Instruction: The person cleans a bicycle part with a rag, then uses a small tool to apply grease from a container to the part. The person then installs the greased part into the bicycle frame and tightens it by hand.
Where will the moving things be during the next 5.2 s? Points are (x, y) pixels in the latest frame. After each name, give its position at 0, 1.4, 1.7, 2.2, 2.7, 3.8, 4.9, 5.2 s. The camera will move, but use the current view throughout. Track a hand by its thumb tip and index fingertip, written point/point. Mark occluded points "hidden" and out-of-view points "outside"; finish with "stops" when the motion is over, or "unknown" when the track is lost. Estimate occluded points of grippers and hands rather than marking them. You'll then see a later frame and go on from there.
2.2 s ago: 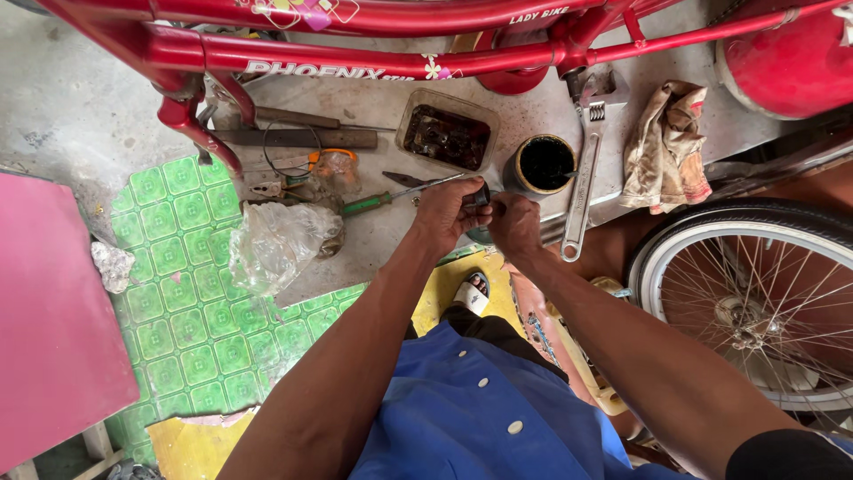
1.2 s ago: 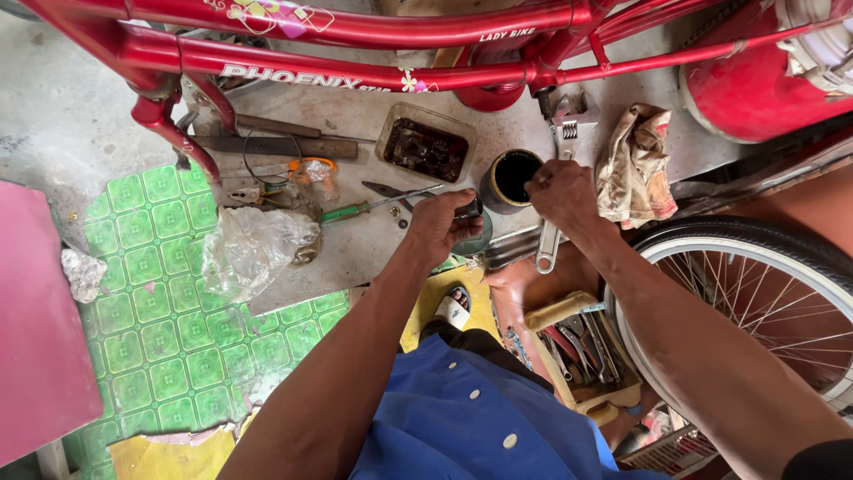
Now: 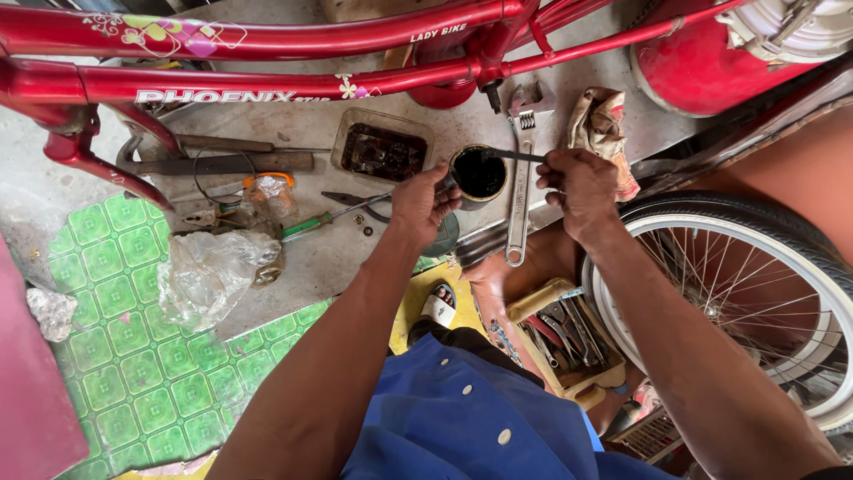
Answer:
small black bearing cup: (446, 183) (467, 171) (470, 171) (472, 175) (472, 175) (475, 149) (473, 143) (477, 151)
left hand: (444, 163)/(448, 170) (463, 153)/(469, 162) (466, 153)/(470, 161) (468, 151)/(475, 175) (469, 150)/(474, 172) (464, 149)/(471, 131) (463, 154)/(464, 126) (468, 157)/(472, 136)

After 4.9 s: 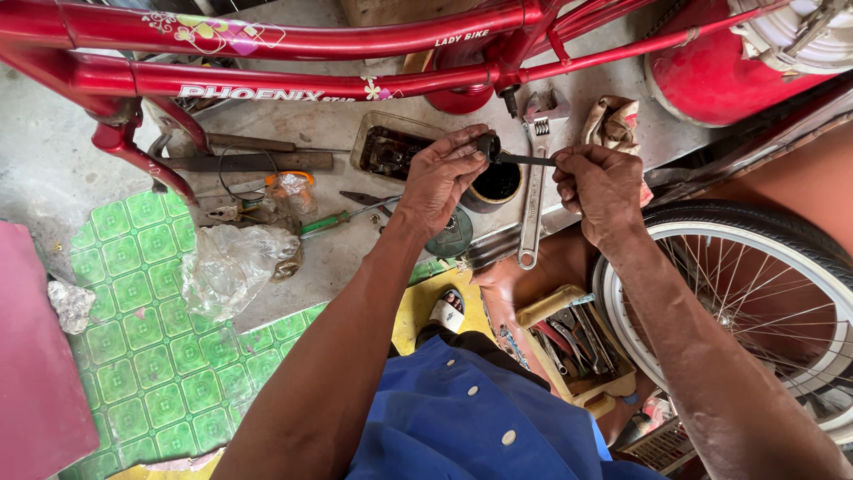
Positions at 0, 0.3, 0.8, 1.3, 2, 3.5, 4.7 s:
small black bearing cup: (488, 147) (492, 154) (496, 162) (488, 172) (487, 179) (430, 195) (439, 188)
small ball bearing ring: hidden hidden hidden hidden hidden (453, 222) (475, 207)
left hand: (479, 156)/(480, 130) (483, 160)/(487, 140) (483, 156)/(493, 151) (481, 155)/(489, 161) (481, 155)/(494, 190) (419, 178)/(425, 192) (431, 173)/(436, 187)
right hand: (562, 157)/(560, 157) (568, 150)/(561, 152) (586, 144)/(578, 144) (567, 154)/(563, 153) (560, 134)/(558, 127) (470, 231)/(474, 216) (460, 212)/(467, 206)

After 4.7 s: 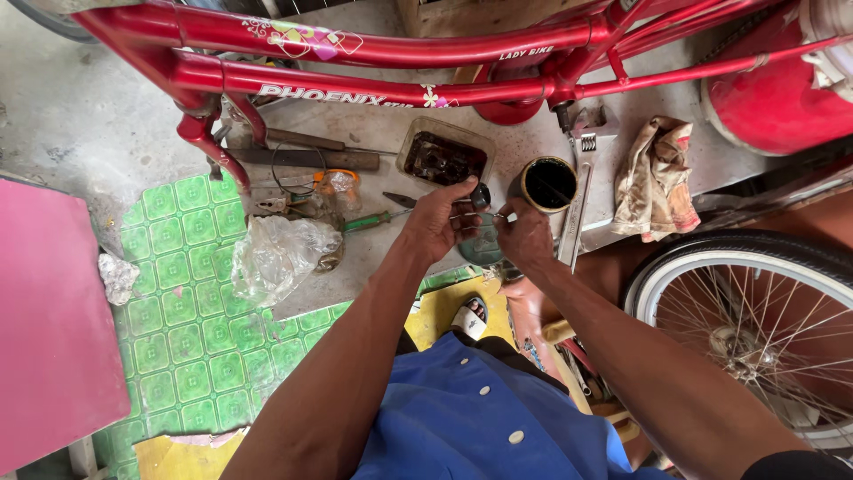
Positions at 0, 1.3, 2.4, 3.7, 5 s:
small black bearing cup: (478, 196) (504, 181) (523, 186) (525, 185) (531, 186)
small ball bearing ring: (510, 217) (548, 175) hidden (528, 183) (533, 186)
left hand: (472, 181)/(475, 195) (494, 169)/(495, 176) (508, 175)/(512, 179) (517, 180)/(520, 177) (526, 187)/(528, 175)
right hand: (495, 221)/(503, 216) (551, 181)/(549, 175) (540, 192)/(542, 176) (540, 194)/(540, 177) (548, 195)/(544, 186)

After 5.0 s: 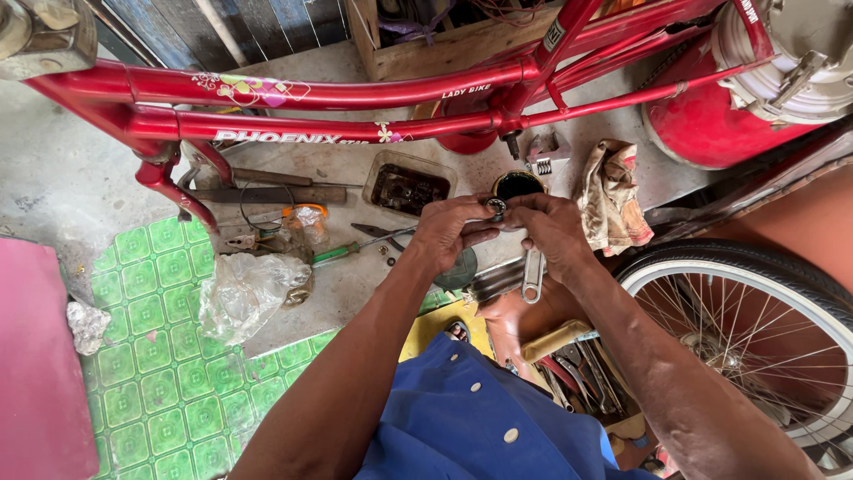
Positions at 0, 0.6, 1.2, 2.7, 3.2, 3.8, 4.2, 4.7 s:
thin flat metal applicator blade: hidden hidden hidden hidden (530, 216) (522, 201) (515, 168) (511, 158)
left hand: (489, 210)/(492, 199) (495, 224)/(495, 207) (483, 206)/(490, 203) (498, 185)/(494, 191) (490, 189)/(482, 194) (485, 186)/(479, 191) stops
right hand: (510, 217)/(507, 209) (506, 219)/(509, 223) (496, 227)/(502, 203) (489, 194)/(504, 182) (516, 213)/(526, 204) (538, 215)/(538, 218) (530, 195)/(521, 198) (524, 175)/(521, 177)

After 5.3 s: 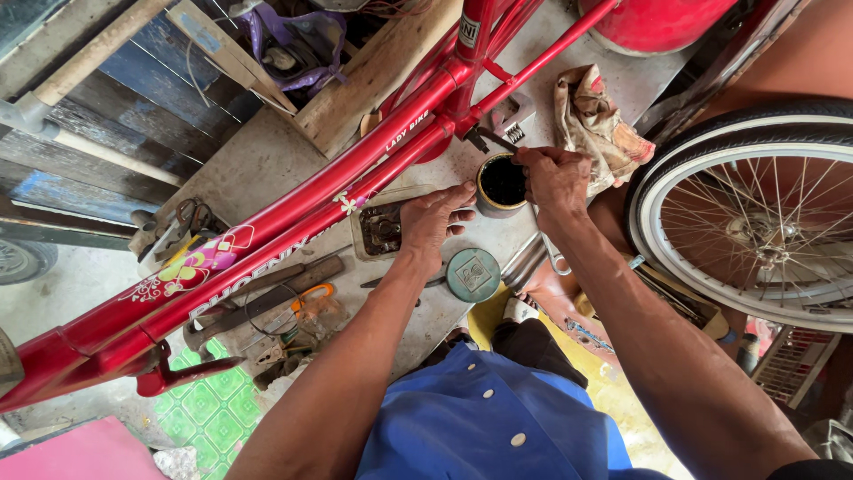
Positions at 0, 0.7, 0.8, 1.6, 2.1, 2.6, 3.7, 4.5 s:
small black bearing cup: hidden hidden hidden hidden (492, 158) (487, 154) (476, 139) (477, 138)
thin flat metal applicator blade: (496, 139) (525, 187) (531, 190) hidden hidden hidden hidden hidden
left hand: (470, 189)/(468, 195) (471, 184)/(471, 190) (470, 182)/(472, 186) (486, 163)/(485, 177) (464, 157)/(464, 165) (447, 155)/(463, 162) (460, 151)/(462, 164) (482, 157)/(474, 153)
right hand: (522, 153)/(518, 159) (538, 188)/(538, 187) (527, 191)/(534, 182) (490, 175)/(500, 162) (484, 166)/(500, 154) (482, 161)/(498, 149) (474, 151)/(489, 136) (473, 148)/(488, 137)

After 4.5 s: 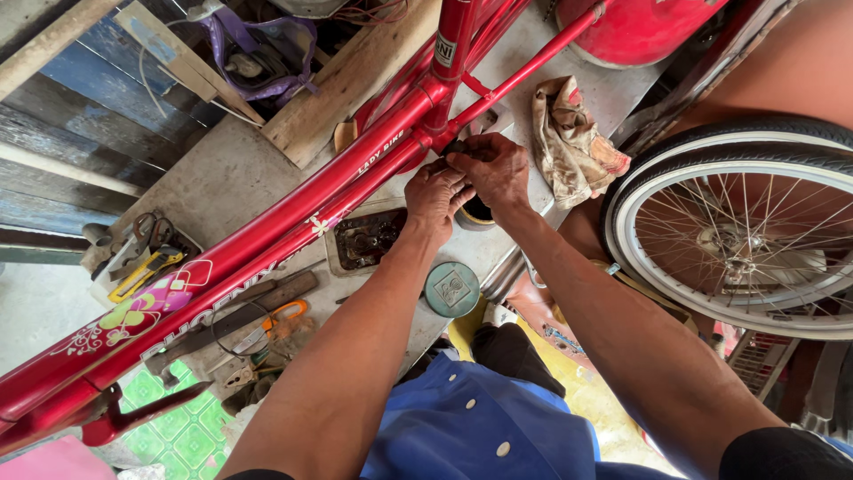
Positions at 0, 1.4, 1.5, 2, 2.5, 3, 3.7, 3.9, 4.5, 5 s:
left hand: (461, 166)/(453, 162) (460, 170)/(450, 158) (458, 169)/(452, 159) (458, 169)/(450, 159) (435, 153)/(441, 156) (439, 153)/(444, 157) (447, 147)/(448, 156) stops

